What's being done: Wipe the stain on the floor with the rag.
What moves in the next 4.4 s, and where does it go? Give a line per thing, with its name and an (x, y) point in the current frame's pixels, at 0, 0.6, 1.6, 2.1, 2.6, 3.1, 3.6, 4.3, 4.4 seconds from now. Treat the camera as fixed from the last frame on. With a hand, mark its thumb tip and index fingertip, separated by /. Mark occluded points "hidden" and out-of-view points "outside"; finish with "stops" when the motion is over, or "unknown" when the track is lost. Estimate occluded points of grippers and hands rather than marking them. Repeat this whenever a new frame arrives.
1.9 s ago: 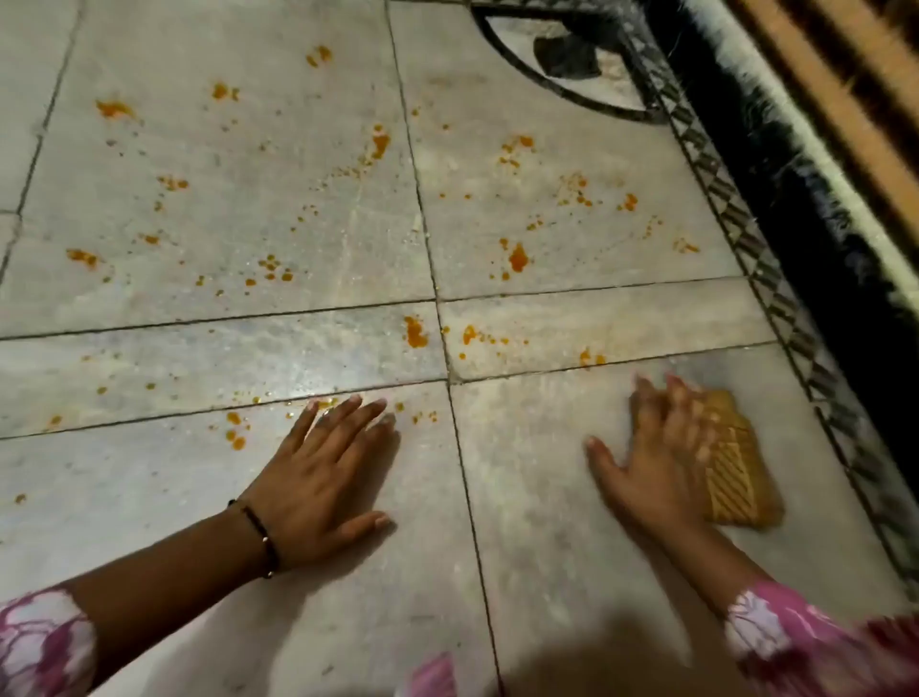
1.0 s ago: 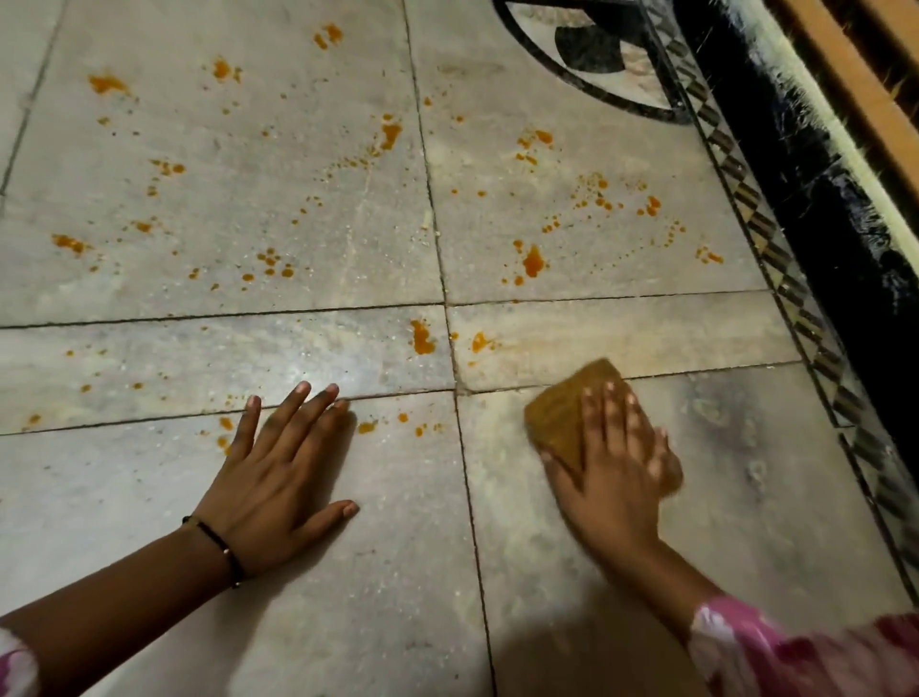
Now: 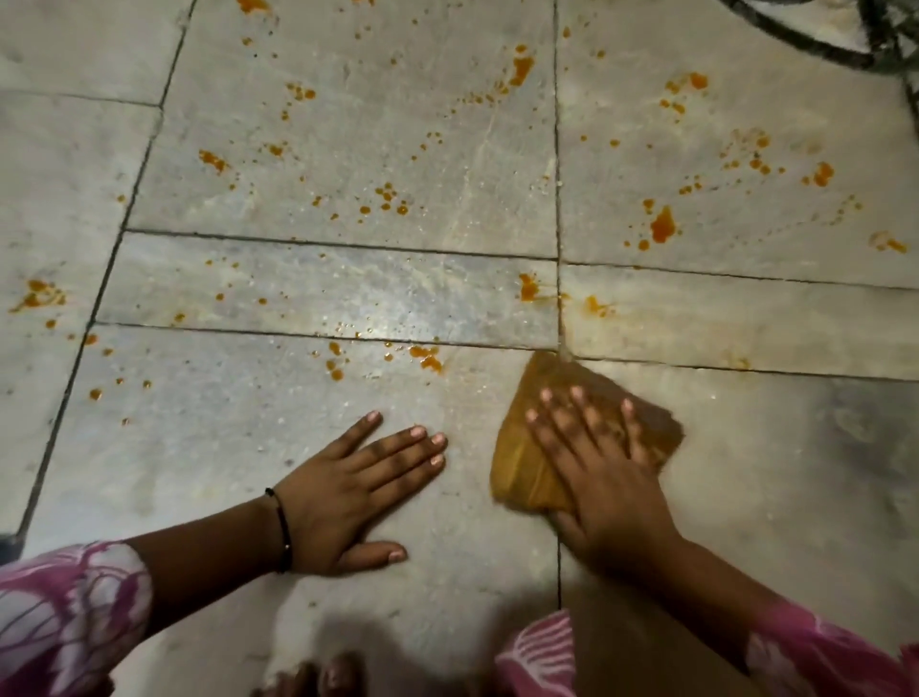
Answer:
folded mustard-brown rag: (577, 435) (510, 422) (749, 396) (704, 426) (683, 432) (654, 443) (619, 397) (679, 428) (697, 368)
left hand: (409, 547)/(437, 451) (406, 540)/(426, 445) (491, 520)/(531, 404) (492, 518)/(523, 405) (490, 513)/(531, 403) (487, 514)/(530, 405) (486, 513)/(531, 407) (481, 509)/(523, 409) (481, 509)/(521, 406)
right hand: (533, 497)/(530, 406) (486, 482)/(456, 406) (701, 414)/(716, 356) (655, 464)/(669, 388) (637, 484)/(641, 401) (602, 497)/(607, 414) (581, 442)/(562, 375) (639, 482)/(620, 402) (655, 409)/(648, 337)

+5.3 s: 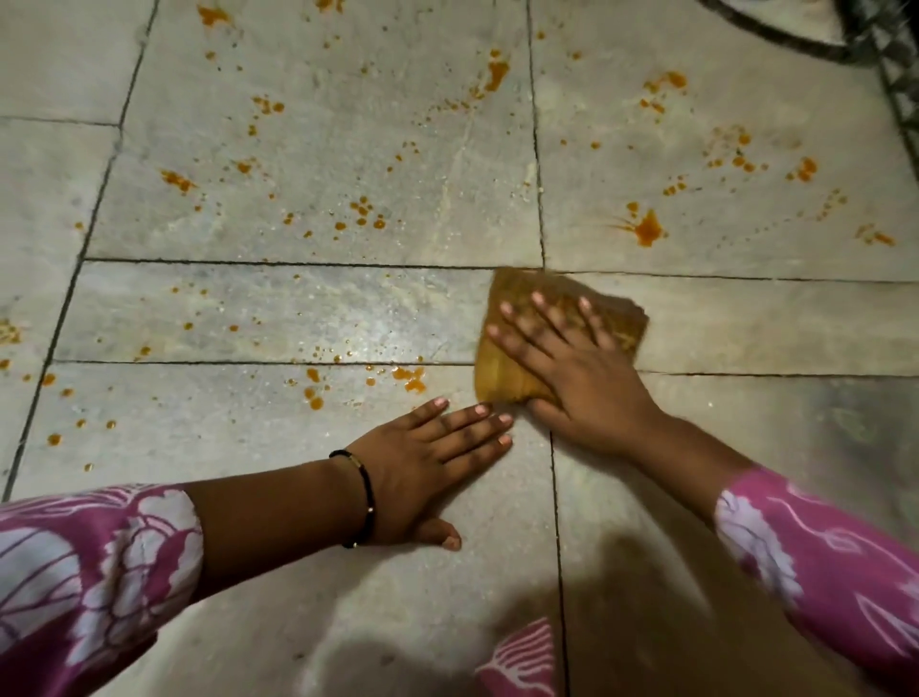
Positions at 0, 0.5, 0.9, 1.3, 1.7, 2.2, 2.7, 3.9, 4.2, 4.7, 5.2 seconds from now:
folded mustard-brown rag: (554, 338) (597, 323) (760, 368) (669, 445) (634, 357) (708, 333) (754, 370) (422, 364) (464, 507) (389, 433) (375, 419)
left hand: (467, 537)/(494, 428) (467, 530)/(512, 427) (475, 533)/(514, 430) (467, 531)/(512, 432) (456, 533)/(497, 428) (455, 534)/(490, 430) (453, 531)/(489, 431) (249, 504)/(236, 430) (277, 517)/(250, 436) (279, 514)/(240, 432) (280, 516)/(239, 430)
right hand: (519, 393)/(497, 324) (543, 373)/(543, 303) (694, 377)/(729, 319) (606, 496)/(620, 409) (568, 390)/(593, 323) (637, 345)/(665, 287) (683, 372)/(716, 319) (392, 427)/(374, 347) (431, 589)/(403, 493) (353, 505)/(330, 422) (333, 488)/(327, 402)

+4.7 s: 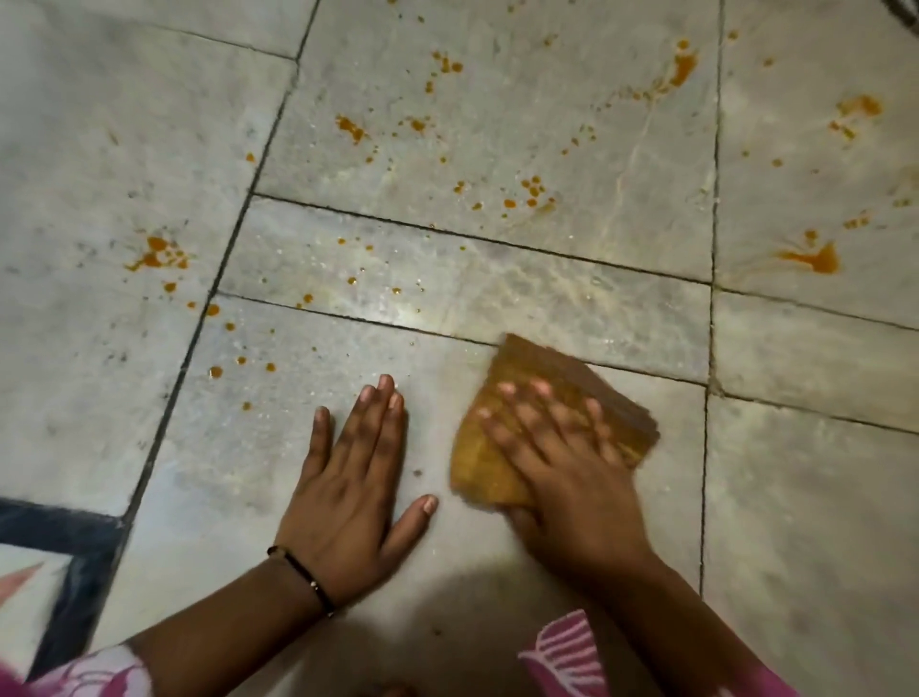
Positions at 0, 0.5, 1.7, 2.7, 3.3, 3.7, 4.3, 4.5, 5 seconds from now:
folded mustard-brown rag: (547, 427) (536, 411) (618, 437) (692, 349) (663, 325) (741, 431) (718, 442) (684, 334) (718, 421)
left hand: (430, 488)/(395, 398) (431, 490)/(398, 396) (478, 465)/(450, 374) stops
right hand: (500, 492)/(487, 404) (483, 471)/(486, 384) (547, 473)/(582, 390) (618, 333)/(687, 297) (584, 323)/(639, 273) (675, 432)/(711, 370) (645, 441)/(696, 381) (605, 318)/(666, 276) (641, 382)/(706, 343)

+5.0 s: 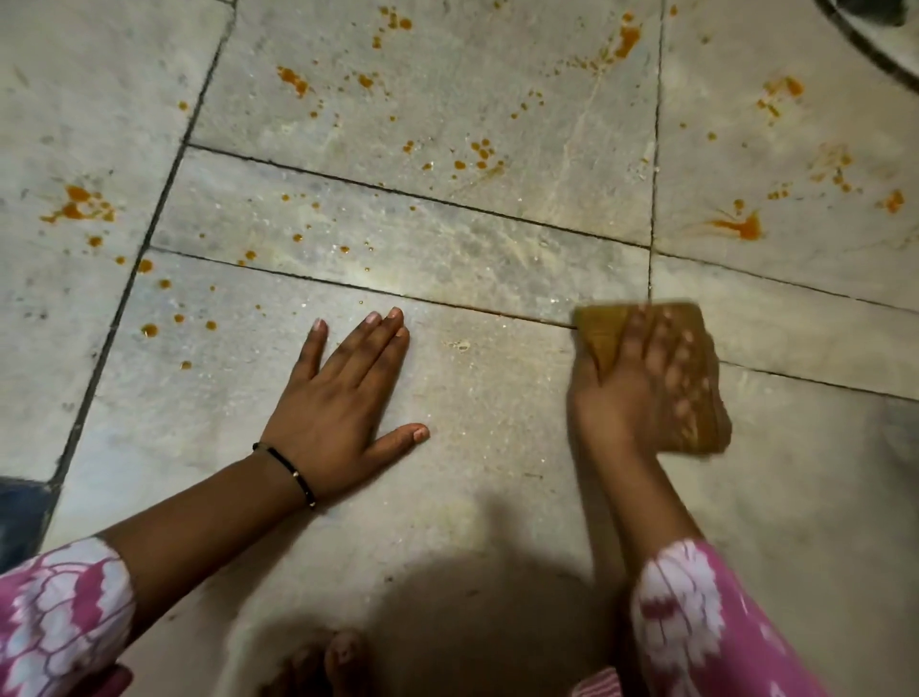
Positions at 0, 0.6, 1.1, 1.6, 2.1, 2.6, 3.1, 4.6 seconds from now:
folded mustard-brown rag: (652, 375) (344, 477) (467, 390) (434, 271) (308, 329) (185, 378) (336, 407) (471, 273)
left hand: (425, 421)/(398, 336) (264, 414)/(193, 346) (69, 449)/outside (127, 366)/(34, 329) (118, 397)/(45, 331) (44, 394)/outside (82, 393)/(1, 348) (253, 410)/(217, 346)
right hand: (584, 341)/(643, 303) (305, 571)/(277, 492) (410, 454)/(415, 363) (388, 330)/(388, 245) (270, 398)/(259, 299) (166, 462)/(114, 388) (286, 488)/(289, 386) (431, 325)/(434, 252)

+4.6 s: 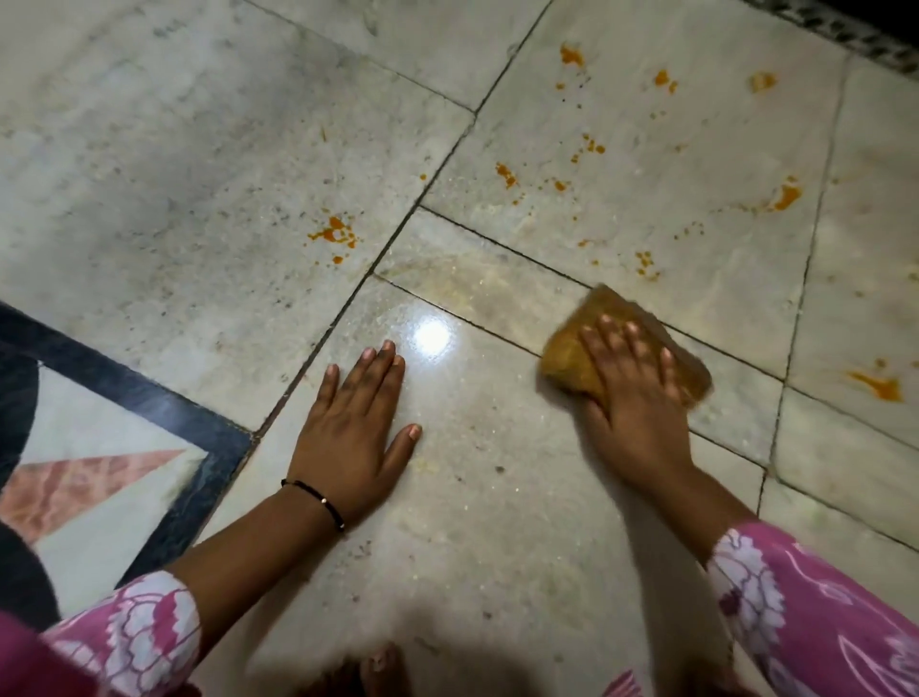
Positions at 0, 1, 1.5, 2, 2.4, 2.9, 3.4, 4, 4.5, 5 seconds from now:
folded mustard-brown rag: (622, 359) (520, 345) (465, 396) (502, 405) (585, 309) (505, 291) (456, 385) (418, 409) (424, 332) (498, 231)
left hand: (413, 421)/(396, 361) (409, 419)/(398, 359) (408, 409)/(389, 348) (408, 404)/(380, 347) (405, 408)/(377, 352) (402, 404)/(379, 350) (400, 403)/(373, 347) (351, 366)/(321, 310) (261, 304)/(208, 274) (288, 251)/(250, 227)
right hand: (575, 393)/(588, 332) (469, 385)/(475, 325) (406, 440)/(406, 386) (453, 453)/(448, 394) (536, 329)/(546, 287) (461, 327)/(462, 279) (395, 430)/(398, 372) (371, 464)/(355, 404) (384, 392)/(372, 338) (457, 278)/(466, 220)

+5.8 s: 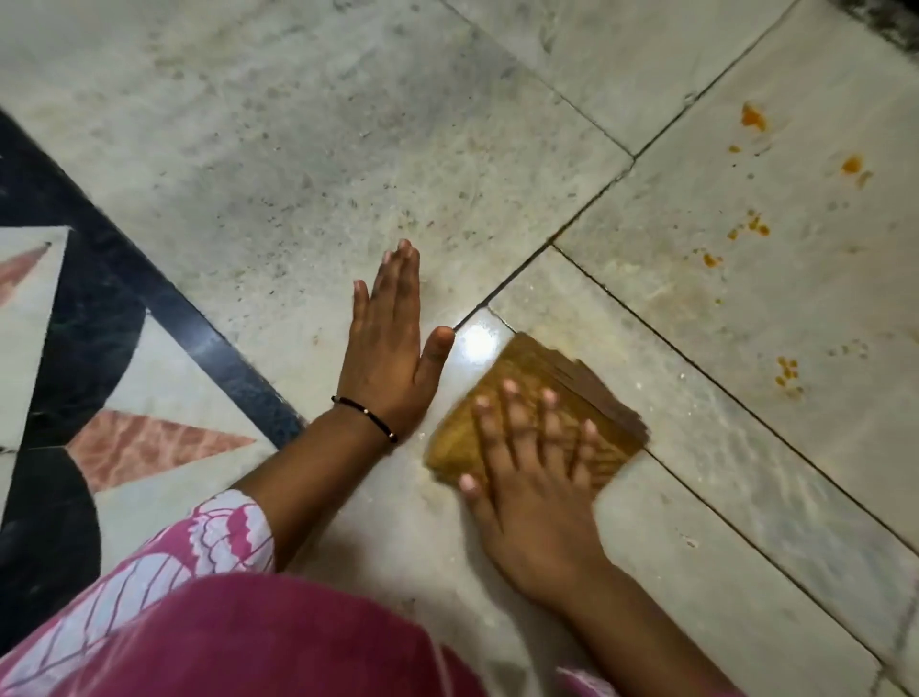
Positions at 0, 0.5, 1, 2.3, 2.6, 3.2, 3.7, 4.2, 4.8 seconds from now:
folded mustard-brown rag: (534, 424) (679, 428) (537, 309) (814, 402) (829, 532) (854, 542) outside outside outside
left hand: (453, 321)/(414, 252) (464, 329)/(438, 267) (460, 329)/(441, 271) (735, 451)/(683, 363) (731, 452)/(683, 364) (725, 451)/(684, 363) (859, 572)/(815, 457) (856, 570)/(826, 461) (853, 574)/(829, 463)
right hand: (465, 471)/(485, 397) (602, 427)/(646, 374) (494, 366)/(477, 299) (762, 438)/(768, 358) (789, 601)/(776, 512) (806, 576)/(793, 500) (882, 535)/(879, 469) outside outside

